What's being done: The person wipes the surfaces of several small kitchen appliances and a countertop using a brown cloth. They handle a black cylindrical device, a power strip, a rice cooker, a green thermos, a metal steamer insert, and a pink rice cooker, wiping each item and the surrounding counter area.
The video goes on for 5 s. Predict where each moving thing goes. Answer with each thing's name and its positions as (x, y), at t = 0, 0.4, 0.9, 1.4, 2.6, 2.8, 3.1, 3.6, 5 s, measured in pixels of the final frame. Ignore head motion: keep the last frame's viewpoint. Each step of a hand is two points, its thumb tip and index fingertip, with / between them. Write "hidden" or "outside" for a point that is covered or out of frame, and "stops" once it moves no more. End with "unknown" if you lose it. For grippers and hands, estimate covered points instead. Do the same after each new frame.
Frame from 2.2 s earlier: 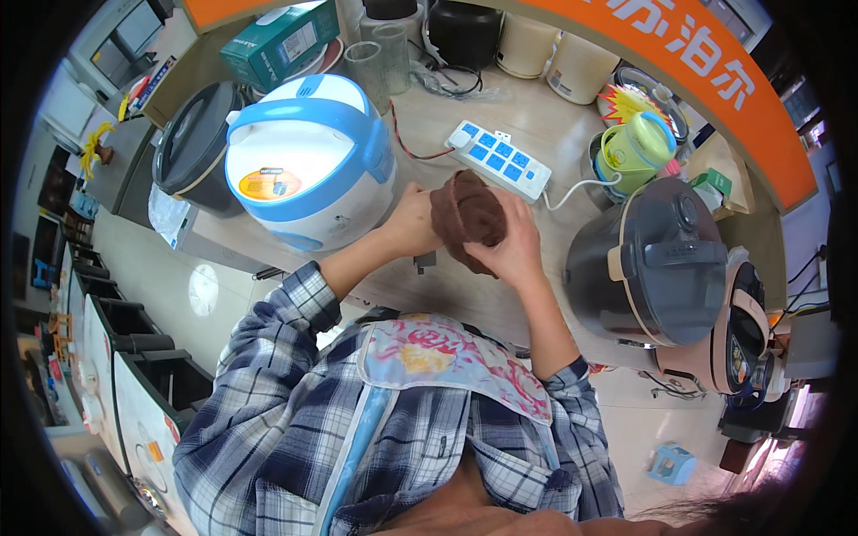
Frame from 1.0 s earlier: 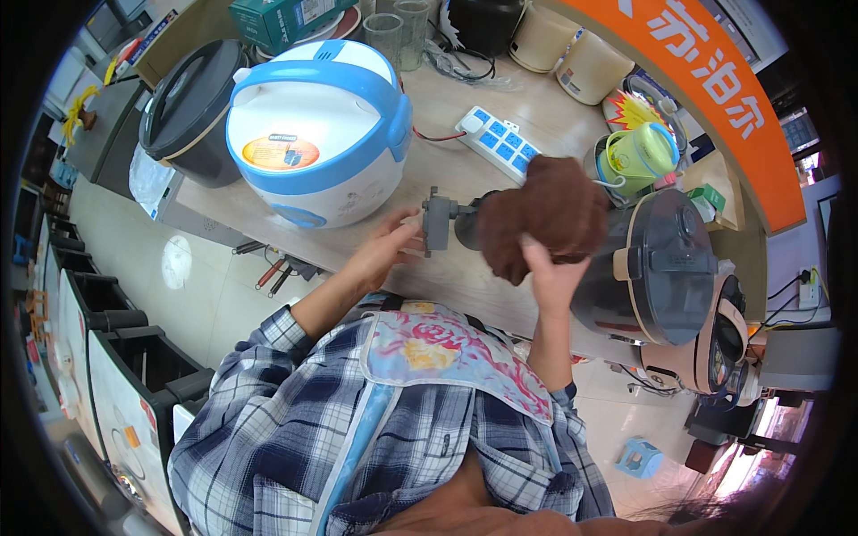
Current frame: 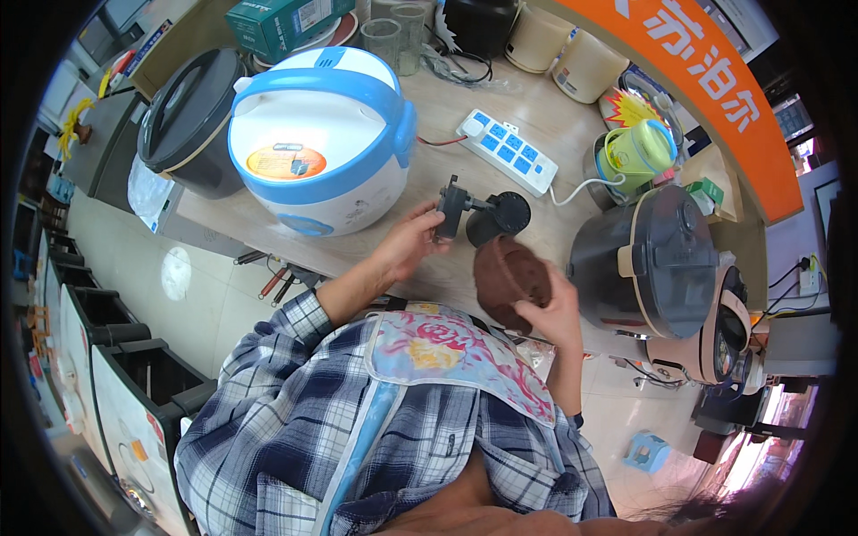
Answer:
brown cloth: (511, 280) (477, 209) (498, 187) (556, 227) (521, 225) (510, 266) (495, 275) (532, 250) (528, 283)
black cylindrical track spotlight: (493, 218) (442, 211) (466, 206) (491, 223) (481, 208) (476, 220) (455, 220) (469, 250) (470, 237)
left hand: (440, 212)/(445, 201) (461, 221)/(465, 189) (471, 230)/(472, 192) (453, 231)/(460, 203) (490, 249)/(464, 204) (485, 258)/(462, 202) (461, 260)/(452, 213) (468, 290)/(479, 226) (467, 280)/(481, 210)
right hand: (518, 305)/(529, 260) (487, 237)/(504, 183) (503, 188)/(523, 162) (559, 235)/(581, 207) (534, 215)/(537, 191) (513, 256)/(507, 233) (498, 271)/(498, 242) (526, 283)/(526, 234) (543, 316)/(537, 289)

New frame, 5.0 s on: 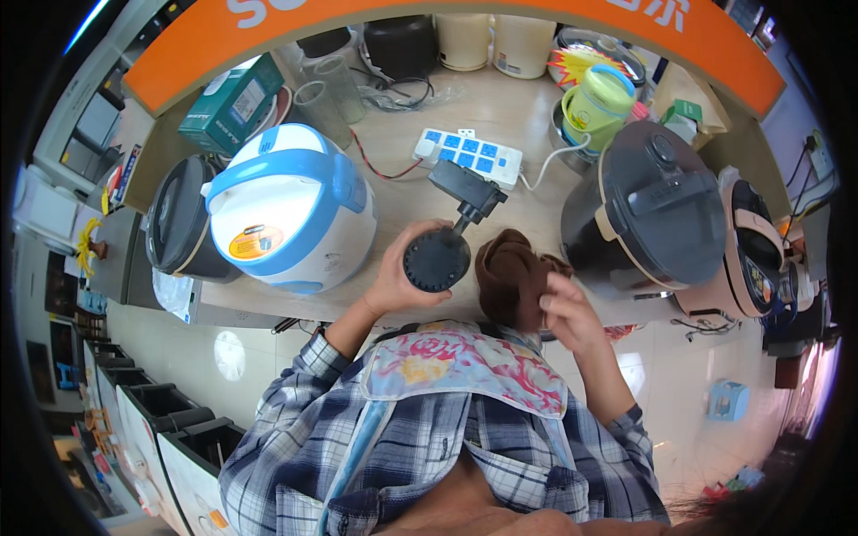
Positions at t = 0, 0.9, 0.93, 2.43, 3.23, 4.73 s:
black cylindrical track spotlight: (438, 255) (467, 283) (467, 283) (458, 272) (451, 241) (469, 216)
left hand: (449, 295)/(441, 225) (461, 315)/(473, 254) (462, 316)/(474, 254) (457, 302)/(456, 246) (425, 226)/(454, 220) (440, 194)/(478, 194)
right hand: (542, 307)/(529, 281) (505, 302)/(501, 265) (506, 302)/(502, 265) (516, 291)/(512, 271) (504, 280)/(499, 264) (512, 236)/(505, 218)

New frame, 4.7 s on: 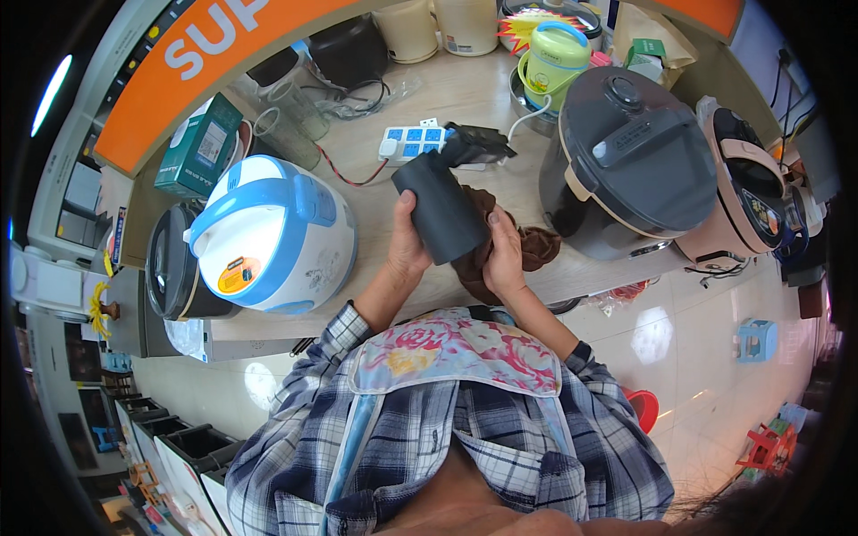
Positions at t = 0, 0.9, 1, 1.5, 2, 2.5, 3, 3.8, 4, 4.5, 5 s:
brown cloth: (493, 247) (498, 243) (497, 246) (490, 247) (487, 249) (497, 274) (489, 273) (497, 269) stops
black cylindrical track spotlight: (440, 206) (447, 233) (437, 220) (439, 202) (444, 196) (470, 219) (462, 215) (462, 219) (458, 223) (452, 203) (460, 212)
left hand: (404, 191)/(446, 182) (430, 222)/(447, 214) (414, 209)/(443, 203) (412, 176)/(439, 176) (412, 167)/(442, 167) (459, 199)/(470, 192) (479, 219)/(468, 176) (473, 215)/(456, 170) (464, 203)/(463, 185) (427, 177)/(458, 190) (436, 179)/(459, 185)
right hand: (489, 216)/(480, 200) (470, 213)/(474, 194) (475, 224)/(475, 204) (503, 223)/(484, 203) (506, 219)/(486, 204) (510, 204)/(484, 189) (481, 226)/(483, 204) (494, 218)/(486, 213) (491, 220)/(483, 218) (483, 231)/(489, 220) (488, 228)/(490, 218)

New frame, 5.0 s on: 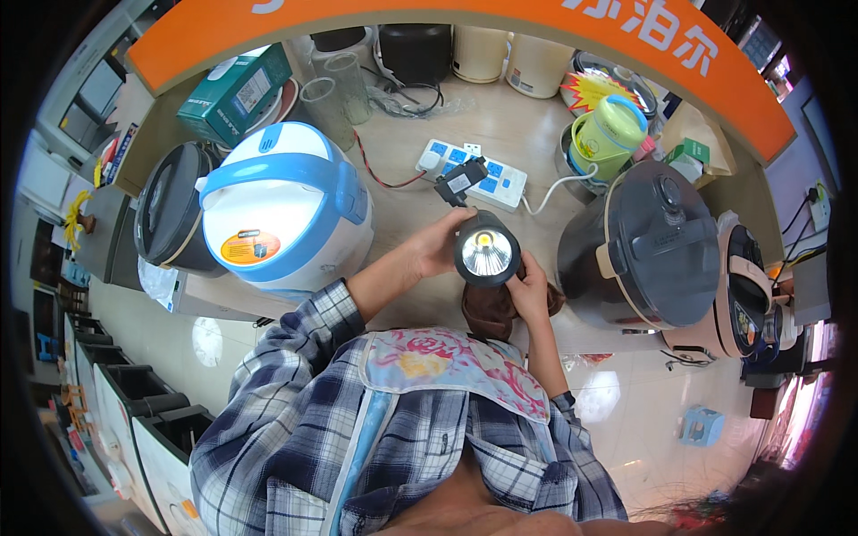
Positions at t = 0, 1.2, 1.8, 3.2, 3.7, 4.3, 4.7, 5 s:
brown cloth: (496, 303) (499, 294) (500, 291) (502, 292) (500, 280) (500, 211) (499, 215) (499, 222)
black cylindrical track spotlight: (485, 248) (384, 101) (381, 111) (376, 120) stops
left hand: (469, 207)/(488, 219) (404, 100)/(359, 95) (397, 115)/(354, 106) (411, 136)/(368, 129) (441, 231)/(434, 205) (452, 224)/(452, 195) (465, 198)/(465, 174) (463, 204)/(462, 194)
right hand: (500, 267)/(504, 258) (492, 273)/(503, 262) (490, 279)/(500, 270) (485, 281)/(500, 268) (480, 272)/(498, 245) (485, 182)/(510, 159) (489, 185)/(508, 163) (490, 194)/(508, 172)

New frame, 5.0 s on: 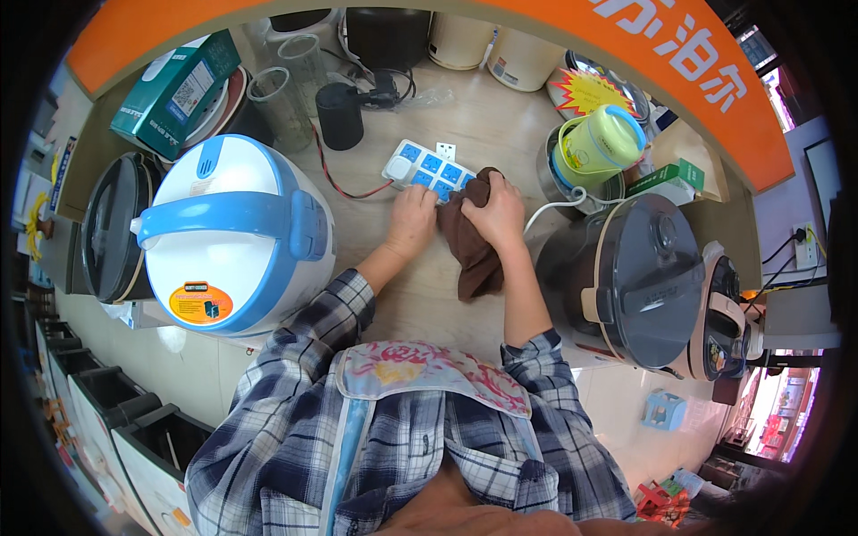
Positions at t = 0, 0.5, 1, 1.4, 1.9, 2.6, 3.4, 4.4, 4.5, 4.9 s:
brown cloth: (473, 233) (453, 278) (409, 292) (413, 261) (443, 227) (445, 208) (409, 163) (446, 150) (445, 139) (435, 157)
white and blue power strip: (437, 177) (462, 191) (467, 201) (459, 190) (449, 182) (452, 173) (450, 195) stops
left hand: (434, 210)/(434, 201) (430, 207)/(432, 199) (390, 297)/(389, 263) (402, 270)/(388, 233) (467, 232)/(472, 196) (487, 211)/(487, 193) (435, 171)/(416, 129) (459, 151)/(466, 135) (448, 134)/(449, 120) (446, 148)/(436, 132)
right hand: (466, 202)/(486, 177) (438, 260)/(452, 233) (391, 288)/(408, 242) (460, 228)/(491, 195) (458, 234)/(487, 200) (452, 244)/(490, 206) (457, 241)/(488, 201) (453, 242)/(487, 202) stops

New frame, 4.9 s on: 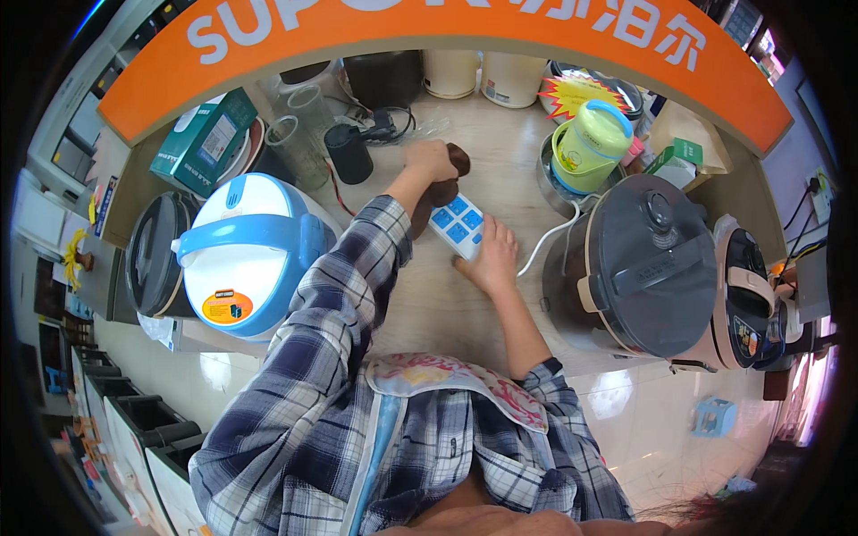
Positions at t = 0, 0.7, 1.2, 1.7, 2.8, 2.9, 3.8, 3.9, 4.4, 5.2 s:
brown cloth: (441, 181) (419, 278) (419, 228) (417, 305) (389, 195) (440, 153) (460, 276) (450, 297) (404, 297) (398, 204)
white and blue power strip: (454, 217) (447, 210) (449, 209) (449, 209) (429, 182) (427, 181) (456, 147) (461, 144) (454, 159) (453, 159)
left hand: (449, 171)/(439, 158) (437, 279)/(433, 245) (443, 233)/(432, 198) (435, 337)/(438, 300) (430, 157)/(426, 153) (453, 147)/(440, 135) (480, 316)/(495, 281) (459, 336)/(478, 301) (424, 317)/(419, 274) (425, 195)/(406, 176)
right hand: (461, 261)/(489, 216) (465, 252)/(489, 213) (463, 255)/(489, 213) (466, 254)/(489, 210) (449, 242)/(480, 192) (448, 244)/(478, 194) (465, 195)/(499, 161) (468, 188)/(501, 157) (463, 197)/(485, 164) (458, 264)/(471, 224)

